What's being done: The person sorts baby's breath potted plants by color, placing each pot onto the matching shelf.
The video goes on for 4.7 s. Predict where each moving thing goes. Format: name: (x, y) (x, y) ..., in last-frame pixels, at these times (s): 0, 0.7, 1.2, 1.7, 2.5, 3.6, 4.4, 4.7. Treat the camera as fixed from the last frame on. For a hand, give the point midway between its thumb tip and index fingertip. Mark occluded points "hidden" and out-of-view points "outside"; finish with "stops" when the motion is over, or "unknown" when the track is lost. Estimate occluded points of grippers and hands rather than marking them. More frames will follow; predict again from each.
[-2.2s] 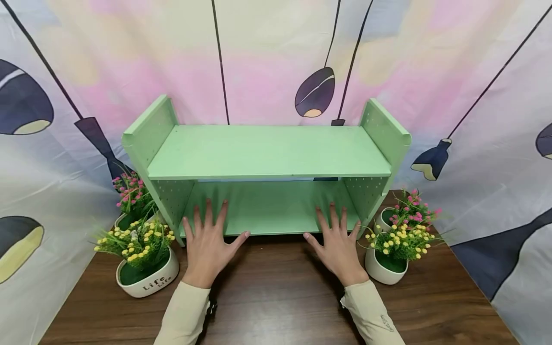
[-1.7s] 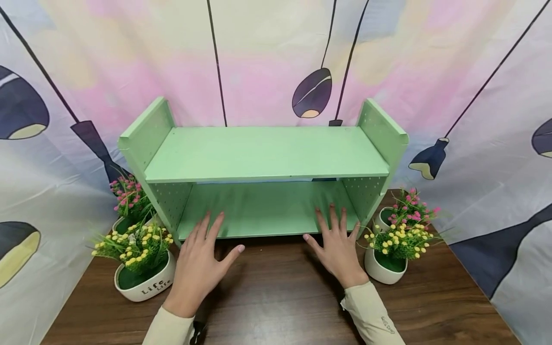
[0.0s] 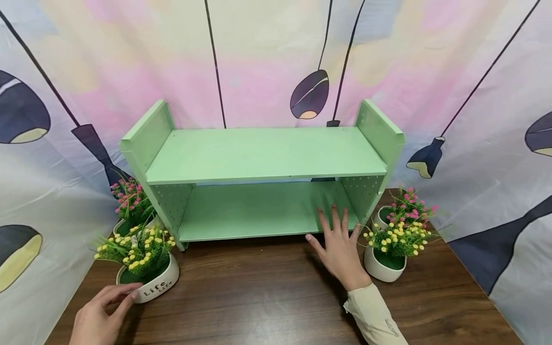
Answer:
yellow baby's breath in white pot: (144, 267) (145, 267) (144, 269) (145, 268) (162, 265) (187, 256) (196, 242) (203, 238)
left hand: (130, 290) (128, 289) (128, 289) (131, 290) (150, 290) (169, 283) (174, 273) (179, 270)
right hand: (307, 223) (338, 212) (392, 152) (388, 146) (384, 152) stops

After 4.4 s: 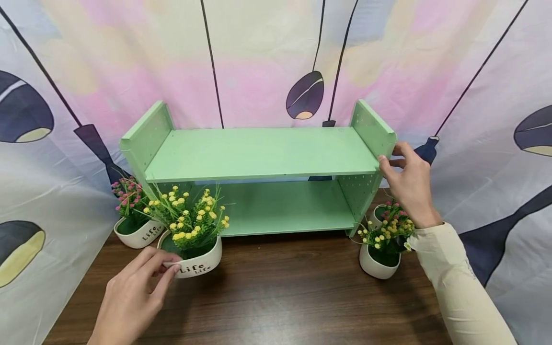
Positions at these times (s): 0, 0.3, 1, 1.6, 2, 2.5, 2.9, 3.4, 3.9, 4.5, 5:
yellow baby's breath in white pot: (191, 236) (197, 231) (196, 199) (201, 166) (208, 148) (211, 132) (210, 127) stops
left hand: (171, 267) (176, 264) (173, 235) (178, 199) (187, 174) (190, 155) (189, 145) (188, 143) (186, 141) (144, 177) (110, 214)

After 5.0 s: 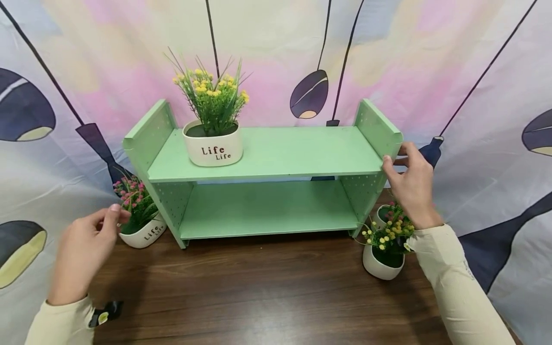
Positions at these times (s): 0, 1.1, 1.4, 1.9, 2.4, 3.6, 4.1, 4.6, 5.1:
pink baby's breath in white pot: (140, 215) (141, 215) (141, 215) (141, 216) (141, 221) (144, 247) (168, 247) (203, 237) (221, 220)
left hand: (115, 212) (130, 230) (135, 229) (134, 230) (133, 236) (133, 269) (154, 272) (181, 259) (199, 239)

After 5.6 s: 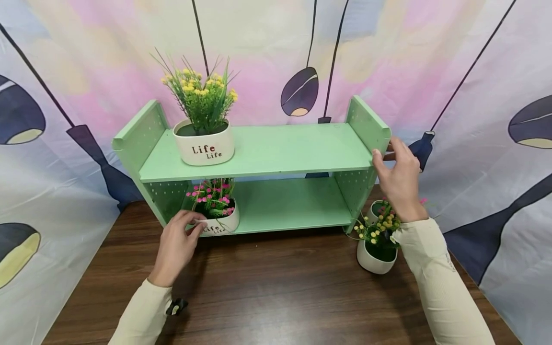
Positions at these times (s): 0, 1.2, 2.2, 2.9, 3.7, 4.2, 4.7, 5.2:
left hand: (198, 224) (199, 209) (199, 210) (198, 218) (154, 193) (114, 143) stops
right hand: (372, 144) (372, 145) (372, 145) (373, 144) (372, 145) (372, 144) (374, 146) (391, 198)

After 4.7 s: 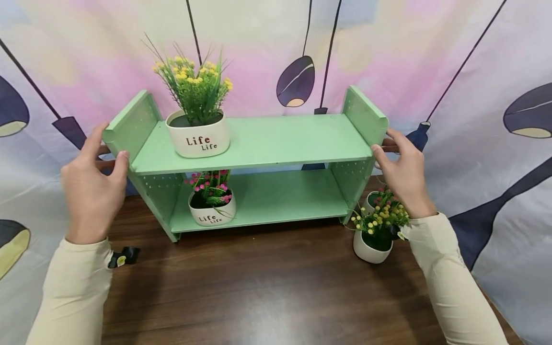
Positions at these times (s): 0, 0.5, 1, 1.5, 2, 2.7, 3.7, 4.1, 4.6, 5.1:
yellow baby's breath in white pot: (378, 233) (378, 233) (378, 233) (379, 230) (370, 234) (346, 236) (327, 237) (327, 238) (325, 236) (319, 228)
right hand: (370, 137) (387, 189) (361, 252) (351, 256) (342, 255) (342, 264) (325, 260) (339, 246) (335, 246) (321, 246)

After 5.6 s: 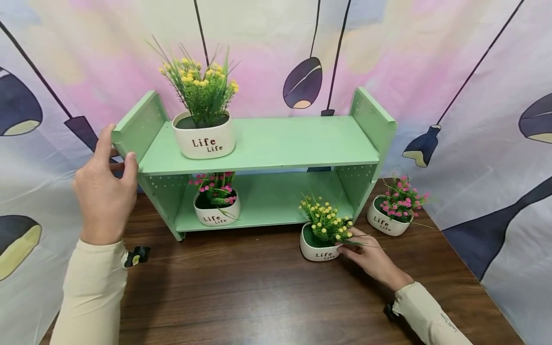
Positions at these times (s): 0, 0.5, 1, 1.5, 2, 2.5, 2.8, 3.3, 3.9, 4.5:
yellow baby's breath in white pot: (324, 232) (323, 234) (326, 224) (336, 207) (343, 183) (339, 144) (329, 129) (320, 116) (316, 112) (316, 110)
right hand: (332, 250) (330, 250) (337, 243) (352, 232) (359, 211) (351, 173) (339, 154) (331, 134) (326, 129) (325, 127)

